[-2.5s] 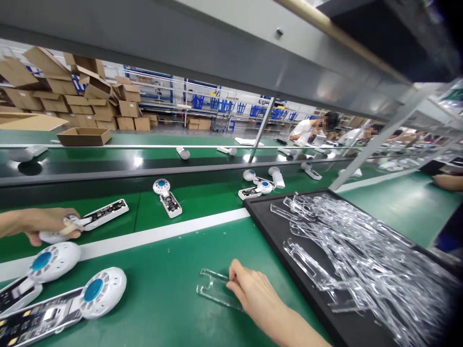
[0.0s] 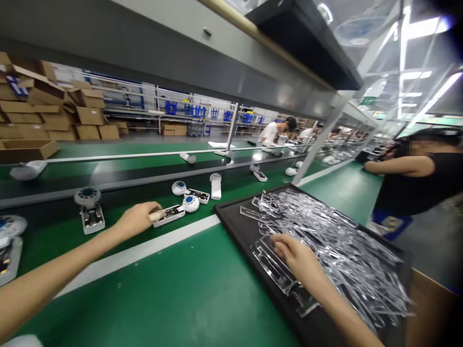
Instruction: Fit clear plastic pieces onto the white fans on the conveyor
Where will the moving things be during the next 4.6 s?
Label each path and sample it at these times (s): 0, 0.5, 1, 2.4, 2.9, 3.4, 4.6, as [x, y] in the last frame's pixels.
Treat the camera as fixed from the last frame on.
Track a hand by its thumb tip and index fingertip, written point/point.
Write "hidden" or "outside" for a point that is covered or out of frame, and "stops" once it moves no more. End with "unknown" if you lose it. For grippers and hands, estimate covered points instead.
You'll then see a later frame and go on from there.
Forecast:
white handheld fan: [176, 210] [162, 218] [145, 204] [115, 225] [25, 221] outside hidden
white handheld fan: [190, 191] [190, 191] [190, 191] [190, 191] [190, 191] [50, 214] [128, 215]
clear plastic piece: [269, 243] [202, 263] [203, 271] [150, 236] [32, 235] hidden hidden
clear plastic piece: hidden hidden hidden hidden [262, 252] [253, 217] [174, 222]
left hand: [161, 211]/[157, 211] [183, 217]/[184, 205] [162, 185]/[159, 183] [147, 222]/[145, 216] [59, 205]/[29, 211] [105, 190]/[93, 189] [172, 208]/[166, 199]
right hand: [275, 242]/[266, 240] [205, 270]/[204, 245] [219, 281]/[198, 282] [174, 211]/[156, 225] [263, 251]/[266, 248] [249, 215]/[245, 207] [196, 203]/[177, 219]

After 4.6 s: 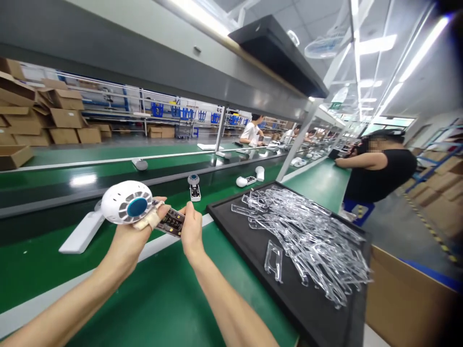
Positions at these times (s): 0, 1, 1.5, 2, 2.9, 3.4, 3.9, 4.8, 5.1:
white handheld fan: [143, 209] outside outside outside outside outside outside outside hidden
white handheld fan: [85, 229] [69, 215] [86, 218] [127, 212] [124, 215] [37, 216] [4, 230] [4, 230] hidden
white handheld fan: [194, 187] [194, 187] [194, 187] [194, 187] [194, 187] [194, 187] [174, 195] [116, 217] [139, 219]
clear plastic piece: hidden [195, 257] [158, 296] [144, 228] [149, 233] hidden hidden hidden hidden
clear plastic piece: hidden [260, 228] [260, 228] [260, 228] [260, 228] [256, 222] [181, 226] [148, 231] [162, 234]
left hand: [170, 207]/[162, 200] [95, 212]/[80, 210] [87, 180]/[101, 178] [129, 184]/[145, 179] [146, 210]/[143, 210] [82, 203]/[65, 208] unknown
right hand: [190, 202]/[173, 219] [198, 231]/[193, 230] [179, 294]/[155, 280] [137, 241]/[151, 207] [176, 211]/[162, 226] [263, 225]/[253, 223] [186, 224]/[185, 221] [155, 232]/[158, 208] [182, 212]/[166, 227]

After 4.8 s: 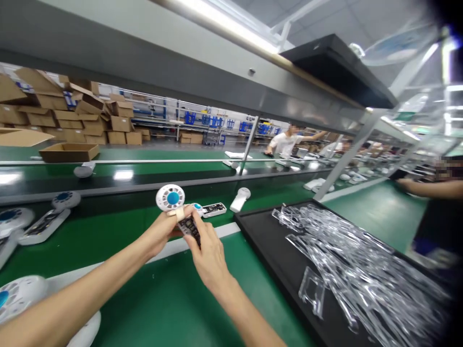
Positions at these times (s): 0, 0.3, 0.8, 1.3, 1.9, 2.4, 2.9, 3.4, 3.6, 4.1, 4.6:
white handheld fan: [179, 210] [197, 215] [129, 210] [97, 214] [97, 214] [97, 214] hidden hidden hidden hidden hidden
white handheld fan: [208, 209] [208, 209] [208, 209] [182, 204] [185, 230] [179, 213] [185, 220] [134, 206] [122, 204] stops
white handheld fan: [240, 200] [240, 200] [240, 200] [240, 200] [240, 200] [240, 200] [240, 200] [240, 200] [186, 208] [176, 206] [169, 222]
clear plastic piece: [190, 227] [201, 233] hidden hidden hidden hidden hidden hidden hidden hidden hidden
clear plastic piece: [312, 290] [312, 290] [312, 290] [304, 282] [206, 235] [188, 227] [192, 239] hidden hidden hidden hidden
clear plastic piece: hidden hidden hidden hidden hidden hidden hidden hidden [280, 214] [283, 220] [202, 301]
left hand: [196, 208]/[193, 214] [204, 217]/[196, 211] [143, 202]/[127, 201] [181, 203]/[170, 190] [192, 196]/[185, 192] [190, 198]/[188, 193] [201, 219]/[191, 212] [146, 195]/[137, 191] [183, 198]/[170, 189] [184, 198]/[175, 191] [190, 193]/[185, 196]
right hand: [190, 230]/[194, 209] [215, 216]/[198, 227] [344, 308]/[309, 283] [316, 293]/[297, 279] [203, 237]/[207, 216] [191, 241]/[197, 212] [204, 217]/[189, 230] [289, 226]/[289, 211] [284, 223]/[280, 209] [288, 226]/[279, 219] [216, 312]/[205, 290]

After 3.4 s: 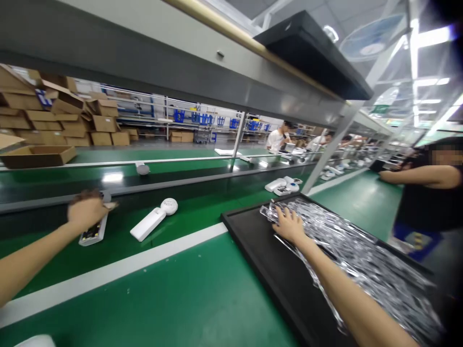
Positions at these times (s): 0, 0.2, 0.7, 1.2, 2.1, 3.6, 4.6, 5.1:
white handheld fan: [93, 217] [73, 216] [73, 216] [73, 216] [73, 216] [73, 216] hidden hidden
white handheld fan: [154, 220] [148, 220] [140, 219] [141, 228] [109, 244] [63, 242] [75, 219] outside
clear plastic piece: hidden [269, 211] [271, 218] [183, 314] outside [132, 245] [105, 223] hidden
clear plastic piece: hidden hidden hidden hidden hidden [204, 320] [212, 315] [224, 301]
clear plastic piece: hidden hidden hidden [220, 263] hidden [212, 306] stops
clear plastic piece: hidden hidden hidden [188, 288] outside stops
left hand: [124, 201]/[114, 197] [166, 201]/[153, 192] [167, 201]/[158, 194] [167, 197]/[164, 199] [138, 199]/[141, 202] [97, 200]/[126, 192] [108, 212]/[101, 211] outside
right hand: [277, 223]/[277, 207] [273, 220]/[269, 206] [276, 223]/[268, 216] [199, 326]/[187, 301] outside [129, 260]/[144, 220] [218, 300]/[206, 280] [231, 304]/[233, 275]

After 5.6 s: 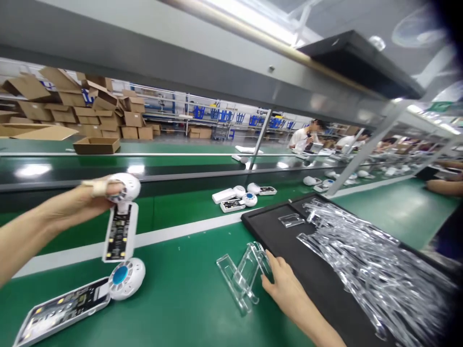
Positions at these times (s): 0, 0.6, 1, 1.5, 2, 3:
white handheld fan: [122, 214] [205, 204] [203, 195] [191, 197] [160, 199] [110, 201]
white handheld fan: [240, 202] [240, 202] [240, 202] [240, 202] [240, 202] [206, 201]
clear plastic piece: [260, 260] [208, 215] [210, 208] [209, 211] hidden hidden
clear plastic piece: [247, 270] [247, 270] [247, 270] [247, 270] [248, 267] [207, 208]
left hand: [139, 188]/[142, 185] [216, 188]/[203, 186] [207, 191]/[200, 186] [211, 199]/[201, 196] unknown
right hand: [269, 271]/[265, 251] [206, 230]/[209, 208] [210, 229]/[211, 202] [220, 198]/[206, 209] [246, 254]/[255, 255] [209, 213]/[212, 200]

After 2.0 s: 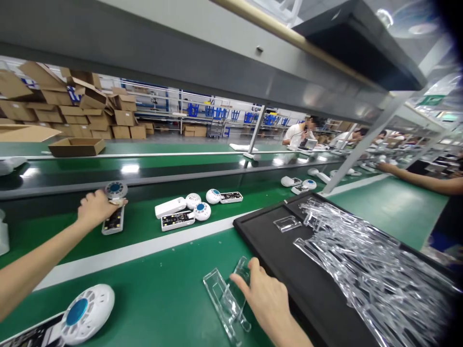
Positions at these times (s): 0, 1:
white handheld fan: [121, 217] [63, 220]
clear plastic piece: [239, 284] [188, 219]
right hand: [237, 267]/[248, 267] [192, 224]/[198, 208]

